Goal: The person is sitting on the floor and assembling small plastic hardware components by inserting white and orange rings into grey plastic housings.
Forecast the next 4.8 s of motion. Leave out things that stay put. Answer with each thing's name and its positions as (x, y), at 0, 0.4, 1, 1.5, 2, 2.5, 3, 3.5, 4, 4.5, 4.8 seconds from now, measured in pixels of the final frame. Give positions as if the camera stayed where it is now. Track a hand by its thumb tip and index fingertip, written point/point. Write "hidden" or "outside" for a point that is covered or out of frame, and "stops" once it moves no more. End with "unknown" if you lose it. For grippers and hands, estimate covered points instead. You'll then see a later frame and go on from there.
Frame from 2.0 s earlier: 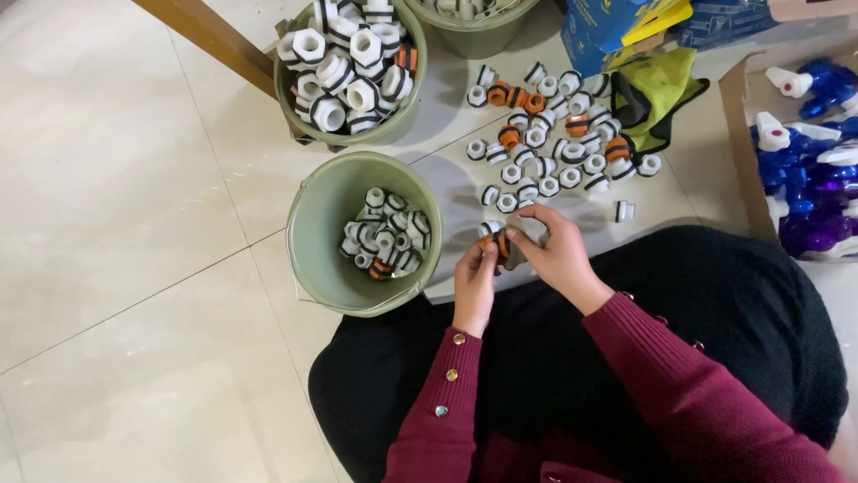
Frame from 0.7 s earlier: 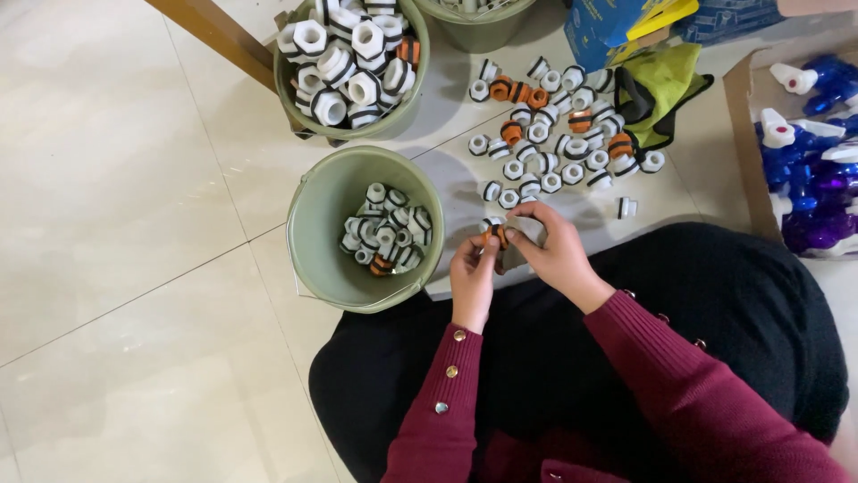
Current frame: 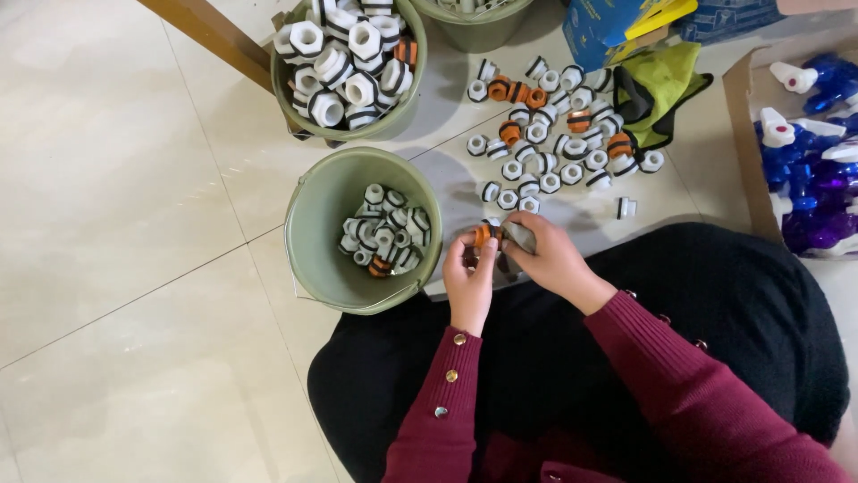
grey cloth: (517, 240) (518, 240) (511, 248) (515, 249) (503, 263) (527, 248) (507, 256) (523, 222) (521, 232) (532, 223) (514, 245)
orange fitting with black rings: (484, 237) (486, 238) (443, 234) (404, 202) stops
white fitting with black rings: (491, 223) (491, 223) (491, 223) (491, 223) (492, 239) (500, 248) (486, 254) (503, 247) (495, 245) (502, 238) (492, 247)
left hand: (492, 238)/(486, 239) (497, 239)/(488, 236) (427, 240)/(440, 231) (438, 236)/(446, 212) (492, 240)/(482, 231) (493, 252)/(486, 233) (496, 258)/(477, 222) (511, 256)/(502, 219) (500, 249)/(491, 216) (492, 249)/(485, 215) (500, 246)/(488, 206)
right hand: (500, 243)/(500, 222) (506, 251)/(503, 225) (501, 251)/(494, 234) (508, 257)/(505, 233) (508, 280)/(501, 257) (518, 247)/(513, 220) (497, 262)/(491, 239) (513, 224)/(518, 204) (508, 230)/(515, 209) (523, 209)/(531, 194) (499, 248)/(499, 230)

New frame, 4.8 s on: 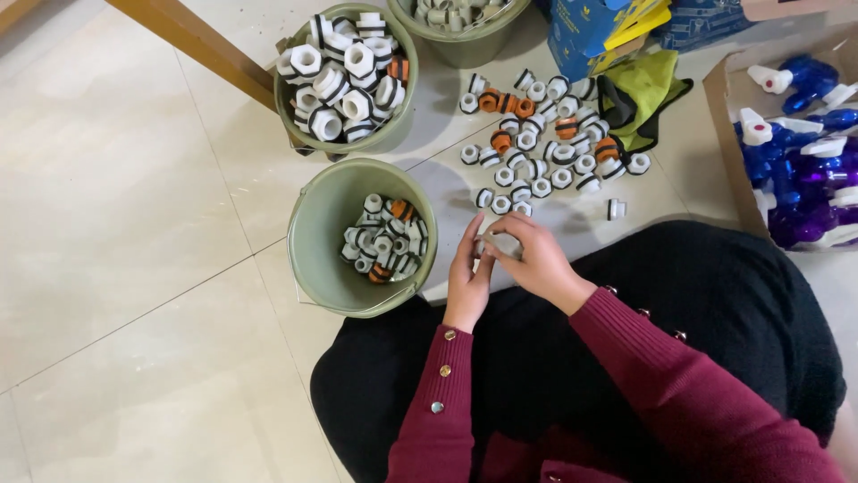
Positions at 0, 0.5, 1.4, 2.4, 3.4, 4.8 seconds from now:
right hand: (489, 249)/(489, 232) (499, 237)/(499, 218) (494, 233)/(495, 218) (494, 233)/(496, 219) (483, 242)/(484, 226) (486, 253)/(483, 232)

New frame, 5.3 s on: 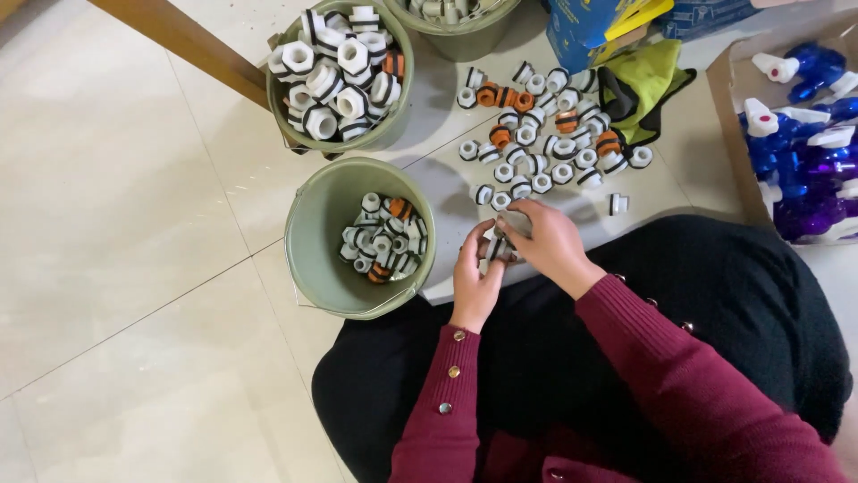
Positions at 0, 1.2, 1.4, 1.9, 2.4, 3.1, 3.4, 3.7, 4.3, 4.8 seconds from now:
grey cloth: (515, 225) (503, 240) (504, 238) (501, 241) (507, 234) (502, 236) (506, 233) (504, 236) stops
right hand: (504, 228)/(506, 212) (495, 253)/(495, 232) (494, 251)/(496, 228) (491, 252)/(492, 236) (496, 242)/(497, 225) (491, 246)/(492, 226) (493, 239)/(496, 222) (492, 245)/(495, 226) stops

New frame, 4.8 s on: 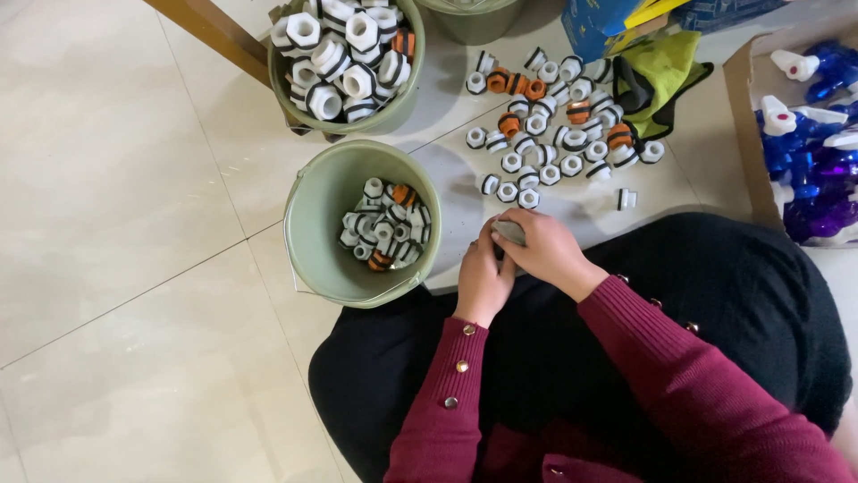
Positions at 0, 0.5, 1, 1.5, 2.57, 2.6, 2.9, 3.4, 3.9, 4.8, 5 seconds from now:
grey cloth: (508, 232) (511, 235) (535, 212) (525, 213) (523, 223) (524, 224) (514, 237) (511, 237) (514, 232) (549, 205) (545, 193)
white fitting with black rings: (496, 238) (498, 235) (500, 232) (501, 231) (498, 236) (498, 234) (490, 236) (490, 235) (491, 239) (393, 222) hidden
left hand: (512, 244)/(493, 221) (517, 248)/(501, 227) (504, 238)/(489, 204) (504, 241)/(484, 201) (498, 243)/(478, 205) (498, 242)/(478, 203) (500, 243)/(480, 204) (497, 251)/(476, 203) (488, 258)/(474, 204) (405, 238)/(367, 222) (415, 223)/(384, 201)
right hand: (497, 240)/(498, 223) (504, 247)/(504, 231) (524, 198)/(534, 186) (512, 209)/(521, 192) (506, 223)/(512, 206) (508, 220)/(515, 203) (502, 245)/(499, 222) (498, 243)/(495, 225) (501, 240)/(501, 216) (538, 179)/(544, 169) (521, 180)/(534, 166)

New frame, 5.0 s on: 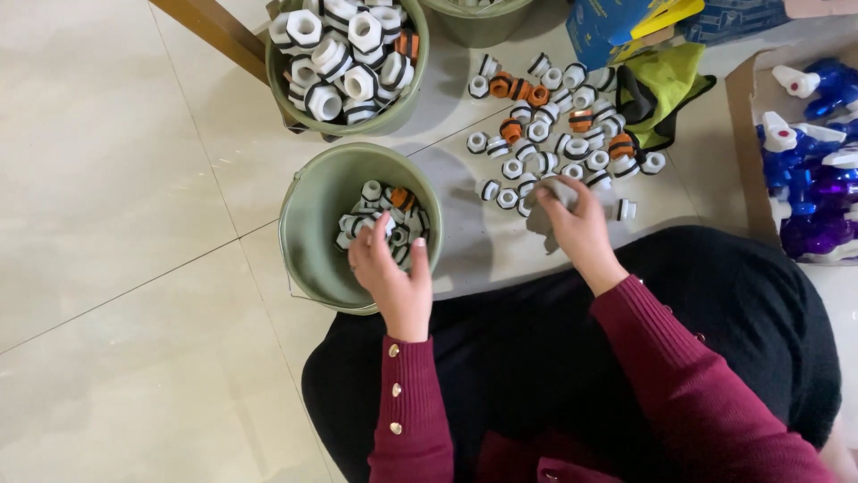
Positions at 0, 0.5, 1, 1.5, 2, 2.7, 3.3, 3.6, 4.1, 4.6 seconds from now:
grey cloth: (548, 208) (562, 247) (529, 270) (525, 252) (533, 243) (523, 238) (518, 253) (535, 237) (518, 247) (527, 252)
white fitting with black rings: (507, 197) (504, 208) (501, 236) (500, 237) (511, 249) (502, 245) (490, 250) (501, 235) (494, 248) (492, 243)
left hand: (417, 235)/(386, 213) (481, 251)/(482, 230) (492, 250)/(480, 223) (498, 250)/(482, 219) (517, 259)/(506, 227) (513, 258)/(506, 221) (497, 253)/(473, 215) (506, 256)/(496, 223) (497, 258)/(488, 216) (489, 249)/(472, 216)
right hand: (524, 195)/(538, 180) (503, 256)/(497, 231) (517, 276)/(509, 254) (512, 255)/(506, 231) (521, 217)/(514, 214) (509, 232)/(510, 224) (500, 253)/(497, 242) (521, 219)/(513, 215) (506, 245)/(506, 234) (515, 233)/(511, 227)

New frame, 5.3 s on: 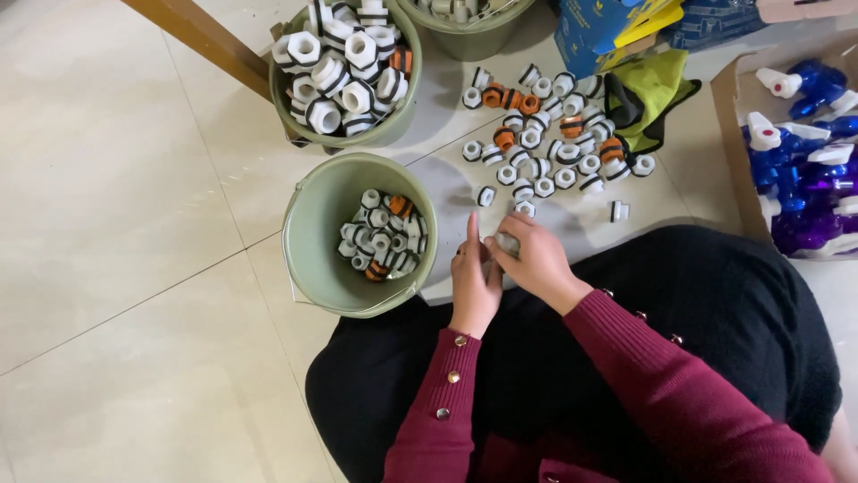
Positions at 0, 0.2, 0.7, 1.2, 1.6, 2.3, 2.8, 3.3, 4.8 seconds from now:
grey cloth: (507, 243) (518, 230) (520, 278) (515, 273) (516, 265) (514, 258) (514, 239) (586, 235) (504, 259)
white fitting with black rings: (489, 251) (502, 250) (511, 249) (506, 251) (500, 250) (507, 249) (492, 244) hidden hidden
white fitting with black rings: (619, 211) (619, 211) (619, 211) (619, 211) (619, 211) (619, 211) (619, 211) (631, 192) hidden
left hand: (496, 258)/(467, 218) (506, 261)/(485, 214) (504, 263)/(475, 217) (496, 254)/(478, 214) (505, 258)/(499, 216) (499, 262)/(490, 211) (491, 253)/(469, 223) (415, 254)/(356, 233) (508, 275)/(496, 254)
right hand: (489, 245)/(498, 234) (499, 230)/(505, 225) (496, 216)/(498, 228) (498, 215)/(502, 223) (502, 226)/(507, 229) (505, 209)/(515, 207) (500, 223)/(494, 229) (589, 199)/(599, 177) (508, 262)/(503, 246)

